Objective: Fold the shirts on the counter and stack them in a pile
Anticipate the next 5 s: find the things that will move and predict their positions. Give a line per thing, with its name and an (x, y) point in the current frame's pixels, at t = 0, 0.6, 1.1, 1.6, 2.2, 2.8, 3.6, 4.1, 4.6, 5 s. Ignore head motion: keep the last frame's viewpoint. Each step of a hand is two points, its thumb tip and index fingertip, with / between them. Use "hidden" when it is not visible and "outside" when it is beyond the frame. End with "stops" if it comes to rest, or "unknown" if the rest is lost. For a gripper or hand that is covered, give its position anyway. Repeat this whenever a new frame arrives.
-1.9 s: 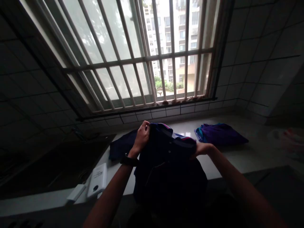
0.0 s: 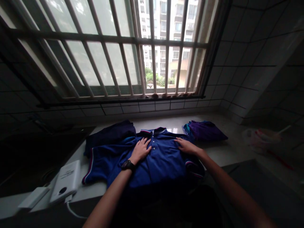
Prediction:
blue polo shirt with striped trim: (156, 162) (155, 162) (150, 163) (148, 164) (150, 162) (152, 160) (160, 164) (160, 163) (157, 154) (159, 159)
left hand: (150, 146)/(150, 139) (151, 145)/(150, 139) (150, 145)/(150, 139) (151, 146)/(150, 139) (149, 147)/(151, 140) (109, 153)/(103, 154) (138, 146)/(145, 148) (136, 144)/(133, 142) (143, 119)/(144, 118) (131, 149)/(128, 149)
right hand: (181, 146)/(173, 138) (207, 156)/(204, 156) (174, 144)/(169, 135) (161, 153)/(160, 144) (158, 149)/(156, 140) (170, 155)/(169, 146) (169, 154)/(168, 146) (174, 139)/(172, 140) (170, 118)/(168, 116) (183, 148)/(185, 146)

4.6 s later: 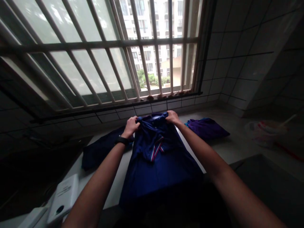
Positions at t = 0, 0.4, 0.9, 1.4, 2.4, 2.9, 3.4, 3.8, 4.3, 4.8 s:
blue polo shirt with striped trim: (158, 160) (158, 167) (162, 166) (163, 168) (154, 158) (154, 159) (160, 160) (163, 162) (163, 155) (160, 154)
left hand: (139, 124)/(141, 123) (128, 159)/(125, 159) (140, 164)/(144, 161) (131, 191)/(138, 188) (152, 180)/(143, 171) (146, 183)/(143, 171) (142, 197)/(151, 178) (131, 202)/(145, 194) (148, 153)/(148, 145) (147, 167)/(145, 159)
right hand: (167, 120)/(165, 118) (183, 151)/(185, 149) (182, 155)/(178, 153) unknown

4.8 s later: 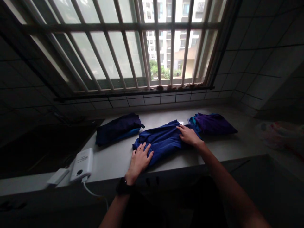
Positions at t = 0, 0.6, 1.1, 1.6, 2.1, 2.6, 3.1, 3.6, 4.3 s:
blue polo shirt with striped trim: (164, 141) (160, 141) (159, 150) (167, 143) (168, 144) (142, 112) (120, 123) (118, 127) (117, 126)
left hand: (152, 151)/(150, 144) (151, 152)/(150, 145) (144, 180)/(150, 163) (154, 133)/(154, 124) unknown
right hand: (180, 134)/(176, 127) (175, 120)/(170, 117) (165, 171)/(157, 167) (179, 139)/(182, 133) (175, 139)/(179, 131) (179, 139)/(177, 134) stops

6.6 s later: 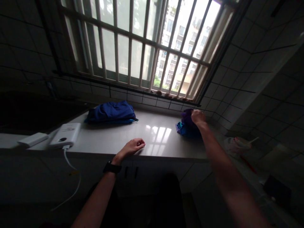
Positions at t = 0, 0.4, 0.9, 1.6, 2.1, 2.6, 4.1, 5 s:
purple jersey with red striped sleeve: hidden (156, 118) (147, 141) (153, 137) (156, 138) (151, 138) (158, 140) (158, 141)
left hand: (145, 145)/(143, 147) (144, 141)/(143, 134) (143, 141)/(142, 133) (138, 137)/(138, 131) (143, 143)/(139, 129) (130, 132)/(124, 126) (140, 141)/(139, 132) (146, 150)/(144, 151)

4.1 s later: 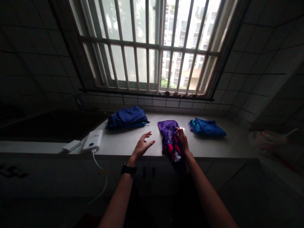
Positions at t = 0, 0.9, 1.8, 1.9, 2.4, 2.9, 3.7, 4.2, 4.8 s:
purple jersey with red striped sleeve: (171, 139) (171, 140) (169, 148) (165, 151) (168, 148) (172, 150) (160, 150) (154, 150) (160, 149)
left hand: (154, 141)/(152, 133) (161, 150)/(159, 150) (153, 144)/(152, 131) (156, 147)/(154, 131) (150, 136)/(150, 144) (150, 151)/(150, 151) (151, 139)/(153, 134) (140, 131)/(141, 132) (159, 139)/(156, 131)
right hand: (176, 133)/(175, 132) (186, 132)/(185, 130) (161, 140)/(160, 143) (168, 135)/(169, 139) (181, 116)/(188, 115) (186, 108)/(181, 107) (168, 138)/(170, 133) (168, 141)/(170, 135) (195, 133)/(192, 128)

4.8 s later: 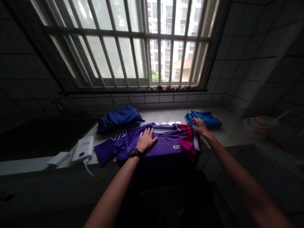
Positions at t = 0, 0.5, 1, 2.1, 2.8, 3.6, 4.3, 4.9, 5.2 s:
right hand: (192, 127)/(189, 122) (181, 143)/(178, 141) (187, 135)/(189, 136) (171, 130)/(172, 129) (168, 131)/(170, 126) (171, 127)/(173, 129) (186, 125)/(182, 124) (203, 131)/(208, 132) (188, 121)/(186, 119)

